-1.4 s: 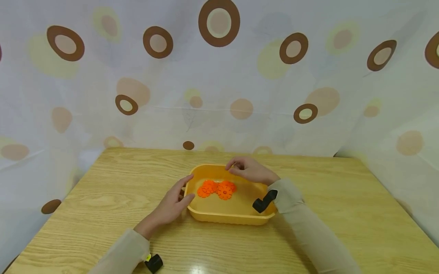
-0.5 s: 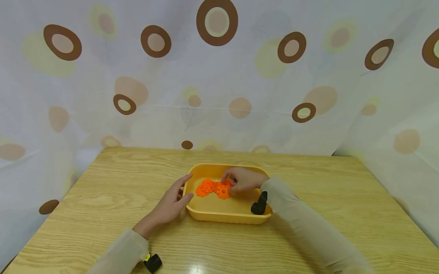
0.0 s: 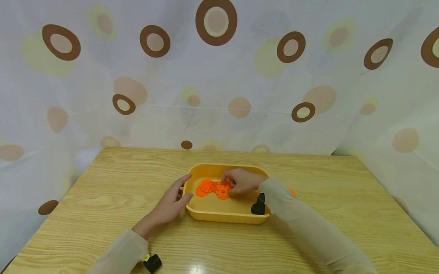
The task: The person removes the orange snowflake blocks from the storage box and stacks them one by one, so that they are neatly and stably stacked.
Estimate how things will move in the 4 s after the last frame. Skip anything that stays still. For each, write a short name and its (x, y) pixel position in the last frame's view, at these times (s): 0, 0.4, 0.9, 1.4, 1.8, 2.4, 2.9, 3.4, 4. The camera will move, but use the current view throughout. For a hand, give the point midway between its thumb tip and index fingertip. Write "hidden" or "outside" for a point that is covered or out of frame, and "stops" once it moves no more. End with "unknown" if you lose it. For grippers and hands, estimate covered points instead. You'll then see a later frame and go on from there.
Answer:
orange snowflake block: (222, 193) (221, 195) (220, 197) (221, 196) (221, 192) (224, 190) (230, 183) (236, 179) (250, 176)
right hand: (230, 188) (231, 189) (229, 192) (230, 191) (231, 190) (231, 185) (238, 177) (244, 174) (257, 172)

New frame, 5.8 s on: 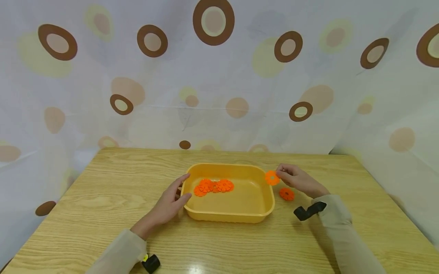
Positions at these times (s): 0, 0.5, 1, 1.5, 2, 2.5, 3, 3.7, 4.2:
orange snowflake block: (272, 178) (281, 182) (286, 192) stops
right hand: (280, 174) (288, 179) (291, 186) (293, 187) (293, 187) (292, 185) (289, 174) (270, 163) (260, 158)

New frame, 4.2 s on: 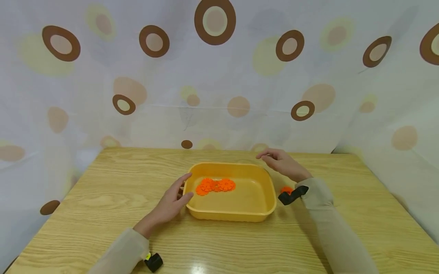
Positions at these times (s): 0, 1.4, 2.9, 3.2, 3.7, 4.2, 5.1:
right hand: (262, 157) (237, 165) (232, 184) (232, 185) (233, 185) (232, 183) (232, 177)

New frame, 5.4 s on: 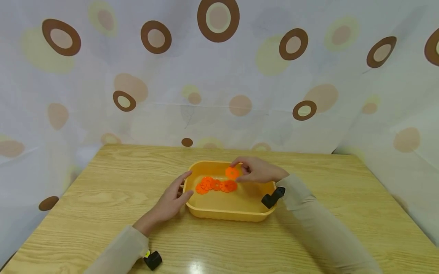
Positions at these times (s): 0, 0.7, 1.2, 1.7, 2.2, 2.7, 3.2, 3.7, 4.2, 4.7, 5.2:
orange snowflake block: (233, 173) (241, 173) (251, 173) (258, 175) (266, 178) (274, 179) (288, 180) (289, 187) (288, 189) stops
right hand: (236, 173) (246, 173) (254, 174) (262, 176) (270, 179) (278, 180) (290, 181) (292, 187) (291, 190) stops

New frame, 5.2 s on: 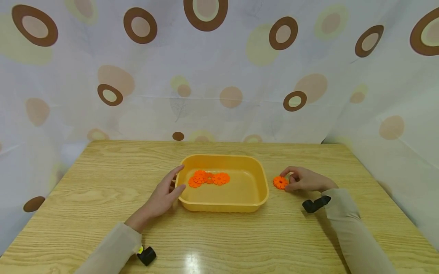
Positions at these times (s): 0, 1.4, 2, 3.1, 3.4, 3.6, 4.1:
right hand: (285, 181) (268, 163) (258, 157) (238, 156) (231, 160) (228, 164) (226, 171)

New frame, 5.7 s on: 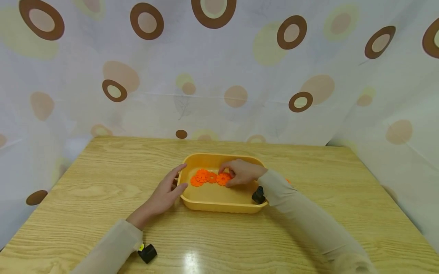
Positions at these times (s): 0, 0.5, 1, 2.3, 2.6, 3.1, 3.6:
orange snowflake block: (223, 179) (223, 178) (223, 176) (229, 163) (229, 162) (236, 160) (241, 161)
right hand: (227, 178) (227, 177) (227, 175) (231, 164) (233, 162) (239, 161) (244, 162)

